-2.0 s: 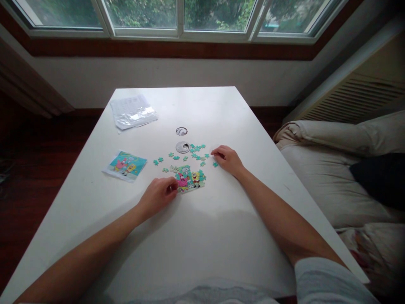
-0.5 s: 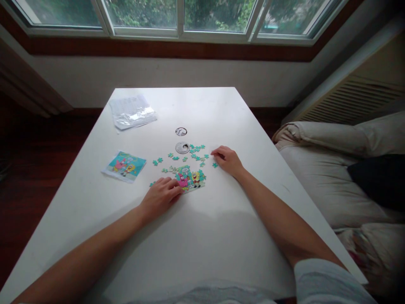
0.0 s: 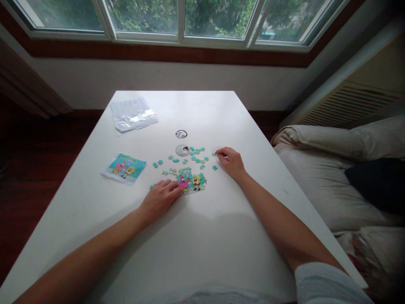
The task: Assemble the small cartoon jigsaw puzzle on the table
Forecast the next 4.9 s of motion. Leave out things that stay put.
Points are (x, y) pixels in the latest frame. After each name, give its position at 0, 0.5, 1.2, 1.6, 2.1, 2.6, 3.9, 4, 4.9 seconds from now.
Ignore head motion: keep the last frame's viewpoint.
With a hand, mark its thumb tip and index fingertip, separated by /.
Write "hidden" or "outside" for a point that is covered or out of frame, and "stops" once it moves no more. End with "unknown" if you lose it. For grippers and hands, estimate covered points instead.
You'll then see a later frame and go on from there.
right hand: (220, 155)/(216, 154) (221, 154)/(216, 153) (217, 155)/(212, 154) (219, 150)/(214, 150) (206, 152)/(204, 147) (205, 152)/(204, 150) (206, 156)/(204, 153) (206, 156)/(206, 154) (199, 152)/(199, 149)

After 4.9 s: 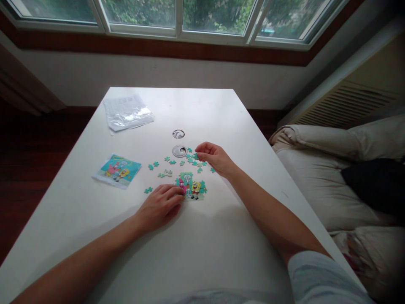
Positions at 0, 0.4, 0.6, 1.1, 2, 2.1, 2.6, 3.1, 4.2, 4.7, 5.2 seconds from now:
partly assembled cartoon puzzle: (190, 187) (192, 187) (193, 189) (194, 193) (194, 193) (194, 194) (193, 194) (182, 186) (181, 185) (181, 186) (183, 188)
small turquoise puzzle piece: (196, 154) (188, 160) (182, 171) (177, 181) (177, 182) (177, 182) (178, 182) (189, 162) (203, 171) (214, 162) (212, 162)
left hand: (178, 205)/(185, 201) (178, 207)/(188, 201) (179, 208)/(188, 202) (180, 209)/(188, 204) (180, 209)/(188, 204) (180, 209)/(188, 204) (180, 209)/(188, 203) (176, 202)/(183, 196) (181, 212)/(188, 202) (181, 213)/(191, 203) (184, 218)/(194, 204)
right hand: (196, 155)/(196, 152) (189, 164)/(187, 161) (184, 173)/(181, 171) (180, 179)/(177, 181) (180, 180)/(177, 183) (180, 181)/(177, 183) (180, 181)/(179, 181) (190, 165)/(189, 162) (205, 174)/(203, 174) (216, 161)/(215, 160) (216, 162)/(213, 161)

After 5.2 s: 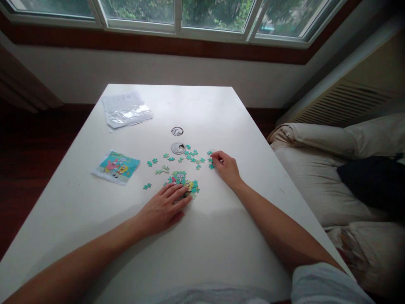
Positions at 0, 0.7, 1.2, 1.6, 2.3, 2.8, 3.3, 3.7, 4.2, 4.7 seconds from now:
small turquoise puzzle piece: (211, 159) (208, 159) (201, 163) (195, 172) (195, 172) (191, 175) (188, 178) stops
left hand: (182, 213)/(192, 199) (187, 225)/(194, 197) stops
right hand: (214, 159)/(211, 158) (213, 159)/(210, 158) (206, 165)/(203, 165) (199, 171)/(196, 173) (200, 172)/(195, 172) (198, 174)/(192, 177) (191, 178)/(187, 180) stops

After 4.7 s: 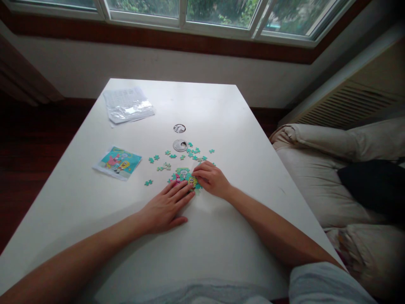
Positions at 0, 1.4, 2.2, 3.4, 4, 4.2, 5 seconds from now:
left hand: (187, 220)/(196, 195) (187, 217)/(197, 195) (184, 209)/(192, 194) (149, 181)/(149, 183) (146, 182)/(146, 183) (148, 183)/(150, 183) (151, 178)/(149, 179)
right hand: (197, 176)/(191, 179) (202, 170)/(196, 170) (224, 157)/(219, 157) (220, 158)/(217, 159) stops

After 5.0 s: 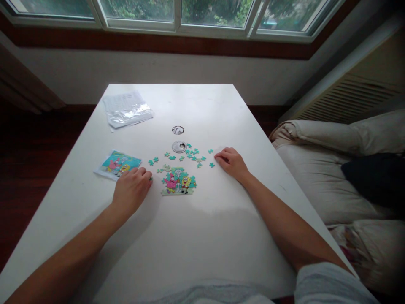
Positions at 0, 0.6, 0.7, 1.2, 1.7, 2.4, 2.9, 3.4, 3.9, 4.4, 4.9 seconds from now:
turquoise-green puzzle fragment: (151, 178) (152, 180) (152, 182) (160, 180) (180, 182) (184, 188) (193, 185) (190, 186) (190, 186) (190, 186) (198, 183)
left hand: (150, 180)/(149, 181) (150, 183)/(151, 183) (151, 185)/(151, 185) (157, 184)/(159, 184) (181, 183)/(178, 180) (185, 187)/(181, 184) (180, 198)/(186, 193) (178, 195)/(184, 188) stops
right hand: (218, 157)/(215, 159) (217, 158)/(214, 159) (217, 158)/(215, 159) (217, 157)/(215, 159) (190, 186)/(186, 184) (186, 194)/(183, 186) (194, 189)/(193, 183) (192, 190)/(192, 184) (192, 190)/(192, 184) (192, 190)/(190, 185) (192, 186)/(196, 183)

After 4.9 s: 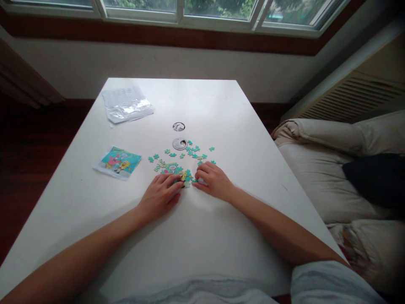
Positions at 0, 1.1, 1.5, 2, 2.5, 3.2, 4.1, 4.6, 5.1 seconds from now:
turquoise-green puzzle fragment: (199, 181) (201, 180) (195, 173) (200, 167) (197, 172) (192, 176) (193, 177) (194, 175) (198, 171)
right hand: (193, 184)/(197, 181) (196, 185)/(198, 185) (200, 174)/(192, 172) (200, 172)/(200, 171) (199, 173)/(196, 170) (195, 178)/(191, 175) (198, 177)/(193, 178) (199, 177)/(192, 175) (199, 172)/(195, 166)

